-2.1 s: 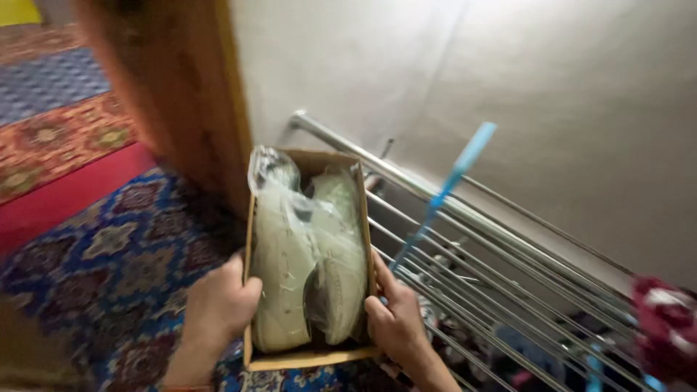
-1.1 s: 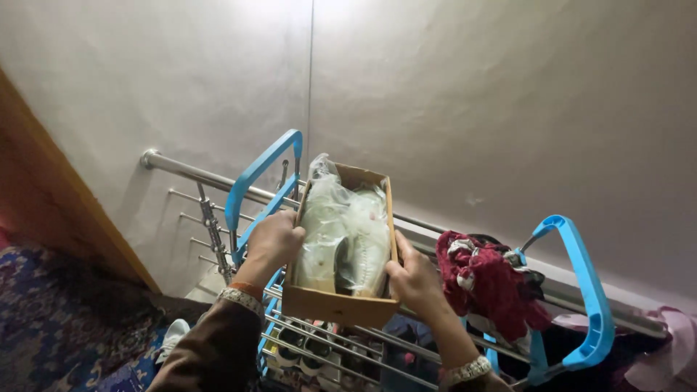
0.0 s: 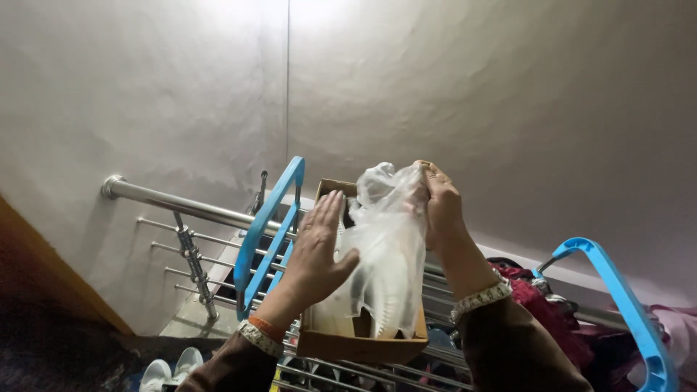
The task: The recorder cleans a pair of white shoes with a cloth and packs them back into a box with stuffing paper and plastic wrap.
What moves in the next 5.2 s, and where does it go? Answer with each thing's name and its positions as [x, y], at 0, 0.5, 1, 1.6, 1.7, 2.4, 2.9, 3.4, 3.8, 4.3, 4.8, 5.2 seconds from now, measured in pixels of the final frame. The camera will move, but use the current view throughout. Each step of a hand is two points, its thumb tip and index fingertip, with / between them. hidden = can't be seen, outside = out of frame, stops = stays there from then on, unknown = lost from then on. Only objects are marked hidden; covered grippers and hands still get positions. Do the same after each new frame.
clear plastic wrap: [387, 229] [380, 224] [390, 212] [376, 282] [371, 287] [355, 220] [408, 250] [329, 284] [290, 324] hidden hidden hidden
left hand: [350, 246]/[332, 192] [386, 234]/[395, 224] [388, 213]/[393, 191] [389, 271]/[423, 260] [396, 278]/[414, 259] [380, 271]/[407, 244] [385, 276]/[404, 254] [360, 308]/[361, 281] [285, 348]/[320, 374] outside/[243, 376] outside outside
right hand: [430, 166]/[415, 163] [390, 255]/[397, 206] [397, 240]/[401, 208] [419, 251]/[408, 253] [391, 256]/[387, 245] [418, 295]/[400, 263] [468, 233]/[454, 271] [428, 360]/[408, 322] outside outside outside outside

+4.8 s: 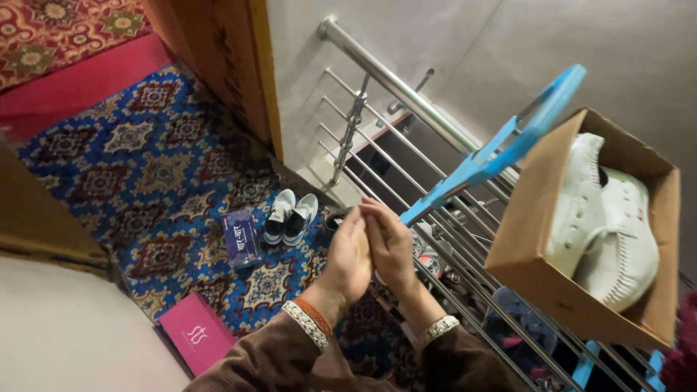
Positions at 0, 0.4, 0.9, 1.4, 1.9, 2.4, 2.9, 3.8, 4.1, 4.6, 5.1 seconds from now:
clear plastic wrap: hidden hidden [337, 171] [280, 193] stops
white lace-up shoe: [574, 207] [574, 207] [574, 207] [574, 207] [574, 207] [574, 207] [615, 174] [633, 193] outside outside outside
white lace-up shoe: [623, 242] [623, 242] [623, 242] [623, 242] [623, 242] [678, 212] outside outside outside outside outside
left hand: [348, 206]/[379, 198] [331, 229]/[349, 225] [288, 238]/[301, 231] [339, 199]/[353, 196] [587, 207]/[599, 219] [618, 234]/[607, 207] [585, 231]/[596, 199] [604, 192]/[610, 167] outside outside outside
right hand: [368, 217]/[364, 205] [367, 235]/[373, 250] [387, 162]/[377, 174] [368, 198]/[356, 194] [600, 228]/[587, 199] [622, 273]/[602, 249] [683, 276]/[659, 255] outside outside outside outside

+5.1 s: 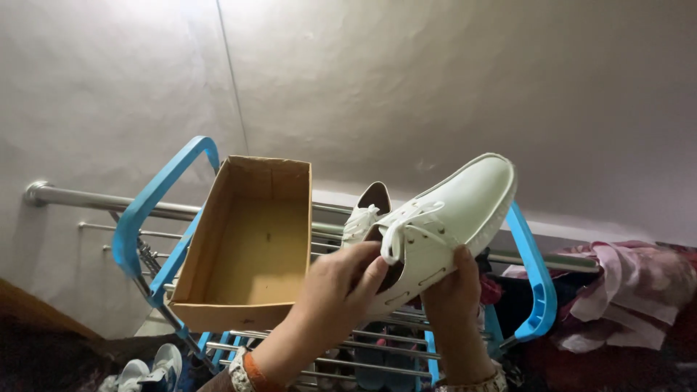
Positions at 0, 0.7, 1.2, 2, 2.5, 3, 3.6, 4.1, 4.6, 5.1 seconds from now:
white lace-up shoe: [430, 234] [418, 232] [420, 232] [349, 254] [348, 259] [329, 252] [319, 251] [296, 249] [183, 306] outside
crumpled brown stuffing paper: hidden hidden hidden hidden hidden hidden [371, 256] [373, 264] [330, 308] outside
left hand: [384, 265]/[375, 255] [368, 245]/[406, 250] [424, 329]/[402, 296] [299, 207]/[356, 208] [322, 204]/[353, 196] [290, 196]/[333, 190] [270, 203]/[313, 188] [235, 204]/[315, 187] [70, 276]/[169, 220] outside
right hand: [466, 247]/[432, 224] [460, 246]/[429, 223] [454, 240]/[424, 224] [399, 206]/[360, 211] [377, 249]/[383, 251] [357, 259]/[344, 240] [354, 274]/[365, 249] [363, 320]/[395, 315] outside/[285, 293] outside

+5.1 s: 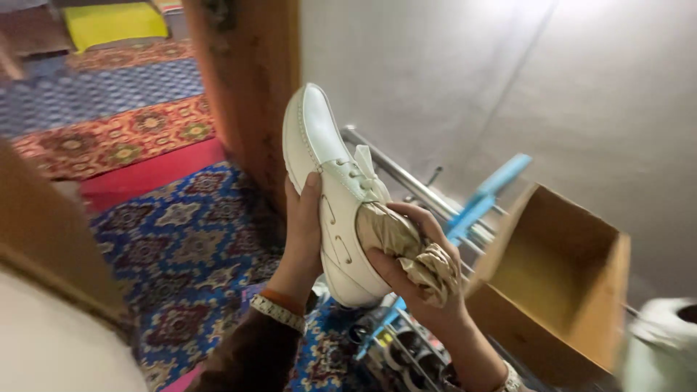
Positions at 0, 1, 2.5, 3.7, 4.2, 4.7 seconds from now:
white lace-up shoe: [338, 196] [182, 232] [516, 262] [490, 260] [469, 274] [453, 262]
crumpled brown stuffing paper: [412, 253] [345, 237] [310, 256] stops
red, white and black cloth: outside outside outside outside [607, 318] [526, 295]
left hand: [313, 173]/[314, 158] [140, 224]/[180, 204] [486, 198]/[546, 215] [452, 215]/[502, 214] [458, 241]/[493, 241] [444, 239]/[455, 224]
right hand: [370, 254]/[390, 208] [328, 221]/[327, 223] outside/[669, 311] outside [553, 349]/[593, 322] [497, 329]/[533, 297]

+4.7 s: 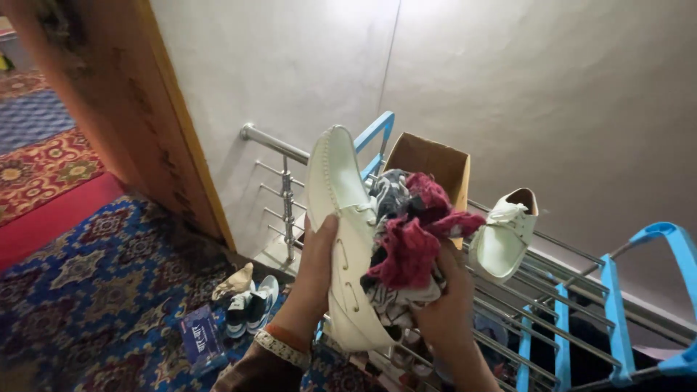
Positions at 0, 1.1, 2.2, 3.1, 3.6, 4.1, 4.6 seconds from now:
white lace-up shoe: [346, 234] [358, 227] [382, 239] [360, 232] [355, 226] [369, 248] [353, 245]
red, white and black cloth: [408, 240] [360, 326] [405, 331] [399, 271] [442, 288] [425, 256] [569, 283]
left hand: [329, 216]/[339, 199] [355, 251]/[331, 178] [366, 251]/[360, 217] [322, 216]/[355, 213] [334, 239]/[369, 228] [342, 260]/[372, 231] [328, 255]/[369, 242]
right hand: [400, 279]/[419, 239] [384, 291]/[380, 272] [365, 308]/[381, 273] [397, 279]/[402, 257] [397, 292]/[411, 270] [443, 253]/[433, 228] [462, 252]/[468, 223]

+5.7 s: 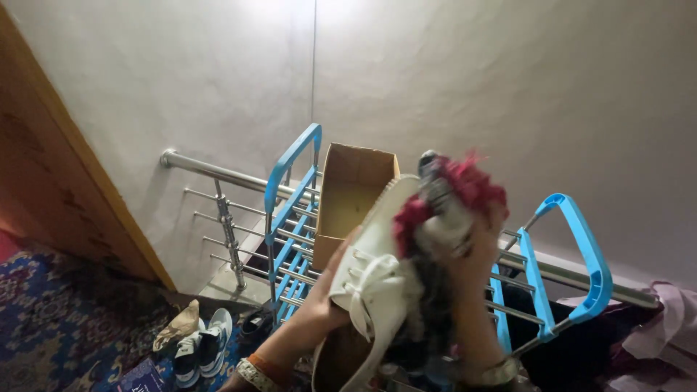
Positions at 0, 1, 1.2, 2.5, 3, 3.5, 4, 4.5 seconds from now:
white lace-up shoe: [370, 283] [339, 247] [364, 287] [372, 315] [386, 198] [352, 232] [373, 233] [372, 231]
red, white and black cloth: [441, 234] [399, 262] [445, 228] [458, 275] [439, 281] [432, 289] [418, 294] [415, 286]
left hand: [370, 309]/[367, 229] [314, 255]/[333, 237] [358, 293]/[365, 232] [364, 332]/[388, 250] [292, 256]/[363, 212] [343, 231]/[335, 211] [355, 232]/[361, 215] [381, 243]/[362, 223]
right hand: [438, 229]/[469, 204] [387, 271]/[418, 233] [445, 202]/[480, 171] [447, 251]/[458, 220] [486, 248]/[490, 234] [427, 276]/[439, 256] [408, 288]/[431, 258] [407, 278]/[440, 253]

